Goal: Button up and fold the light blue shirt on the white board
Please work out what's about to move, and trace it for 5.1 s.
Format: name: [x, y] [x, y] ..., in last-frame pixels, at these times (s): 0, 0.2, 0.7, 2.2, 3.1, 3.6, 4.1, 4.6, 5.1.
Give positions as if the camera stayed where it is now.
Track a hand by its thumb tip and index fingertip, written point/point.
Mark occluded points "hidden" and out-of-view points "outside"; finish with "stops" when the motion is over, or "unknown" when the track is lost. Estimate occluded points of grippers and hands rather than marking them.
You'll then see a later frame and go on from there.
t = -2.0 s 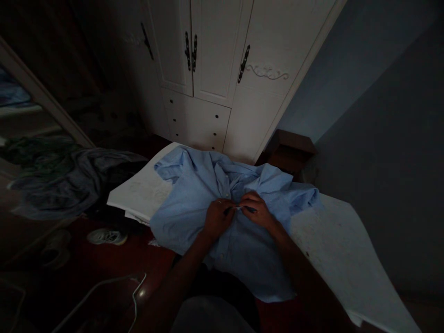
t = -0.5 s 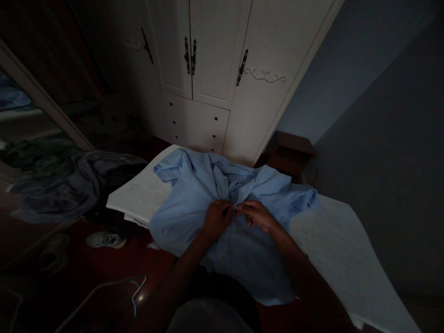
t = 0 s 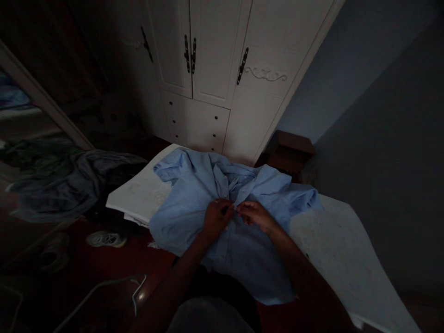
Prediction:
left hand: [232, 206]/[235, 207] [231, 206]/[234, 207] [232, 207]/[233, 201] [211, 180]/[222, 173] [232, 151]/[234, 150] [232, 150]/[230, 145] [223, 179]/[231, 179] [217, 174]/[221, 177] [237, 173]/[240, 173]
right hand: [236, 208]/[237, 212] [236, 208]/[236, 211] [236, 204]/[237, 207] [248, 206]/[251, 195] [248, 205]/[251, 195] [249, 206]/[251, 196] [251, 193]/[248, 183] [247, 184]/[237, 182] [249, 185]/[245, 184]

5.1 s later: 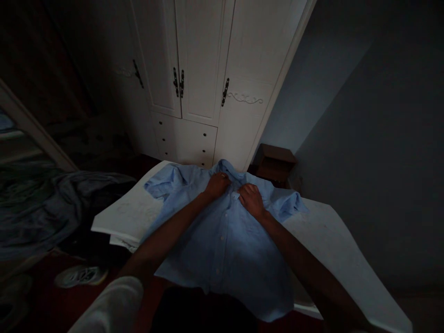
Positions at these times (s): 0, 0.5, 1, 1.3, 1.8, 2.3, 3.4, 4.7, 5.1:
left hand: [228, 185]/[231, 184] [226, 193]/[231, 188] [227, 193]/[229, 194] [225, 195]/[225, 190] [226, 200]/[226, 202] [228, 196]/[229, 199] [229, 197]/[230, 198] [231, 197]/[232, 197] [228, 203]/[231, 196]
right hand: [240, 195]/[236, 194] [240, 201]/[232, 202] [232, 199]/[228, 198] [235, 200]/[231, 201] [232, 203]/[228, 204] [232, 202]/[229, 203] [234, 199]/[231, 200] [231, 200]/[230, 199] [229, 201]/[229, 198]

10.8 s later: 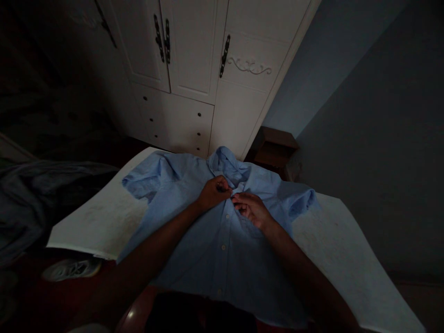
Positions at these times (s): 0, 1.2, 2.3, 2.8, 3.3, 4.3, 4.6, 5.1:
light blue short-sleeved shirt: [226, 228] [225, 229] [225, 226] [225, 224] [223, 233] [221, 256] stops
left hand: [232, 192]/[226, 190] [230, 192]/[228, 195] [222, 188]/[222, 183] [215, 190]/[215, 179] [164, 220]/[150, 202] [129, 259]/[131, 264] [123, 293]/[128, 280] [125, 289]/[122, 294]
right hand: [234, 196]/[234, 197] [234, 197]/[235, 199] [238, 202]/[248, 188] [260, 211]/[265, 197] [283, 241]/[290, 244] outside outside outside

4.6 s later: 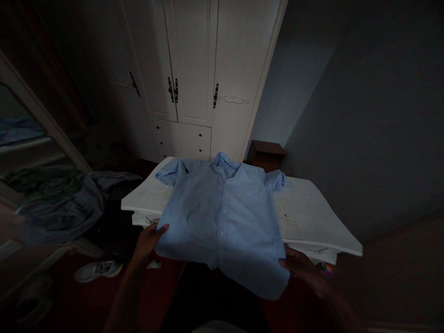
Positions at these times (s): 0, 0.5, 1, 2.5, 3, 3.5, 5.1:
light blue short-sleeved shirt: [223, 210] [224, 214] [223, 200] [224, 203] stops
left hand: [168, 225]/[167, 228] [167, 229]/[163, 238] [203, 179]/[203, 183] [215, 160]/[214, 158] [222, 159]/[220, 159] [221, 153]/[217, 157] [220, 173]/[220, 169]
right hand: [280, 262]/[275, 257] [285, 264]/[291, 272] [246, 181]/[240, 183] [239, 161]/[242, 164] [227, 159]/[230, 157] [230, 156]/[232, 161] [234, 175]/[226, 174]

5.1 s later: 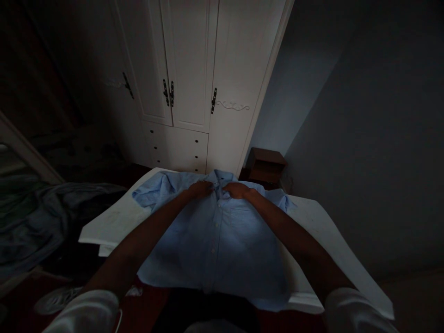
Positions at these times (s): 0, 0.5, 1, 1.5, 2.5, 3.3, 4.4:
light blue short-sleeved shirt: [215, 231] [216, 234] [215, 235] [214, 244] [213, 248] [215, 246] [216, 244]
left hand: [214, 191]/[214, 185] [216, 229]/[208, 205] [199, 252]/[195, 224] [197, 285]/[191, 244] [214, 209]/[215, 209] [221, 206]/[221, 205] [220, 206]/[222, 208]
right hand: [230, 193]/[220, 191] [226, 193]/[225, 193] [250, 216]/[252, 205] [278, 279]/[277, 260] [225, 212]/[218, 211] [223, 210]/[220, 210] [222, 210]/[222, 209]

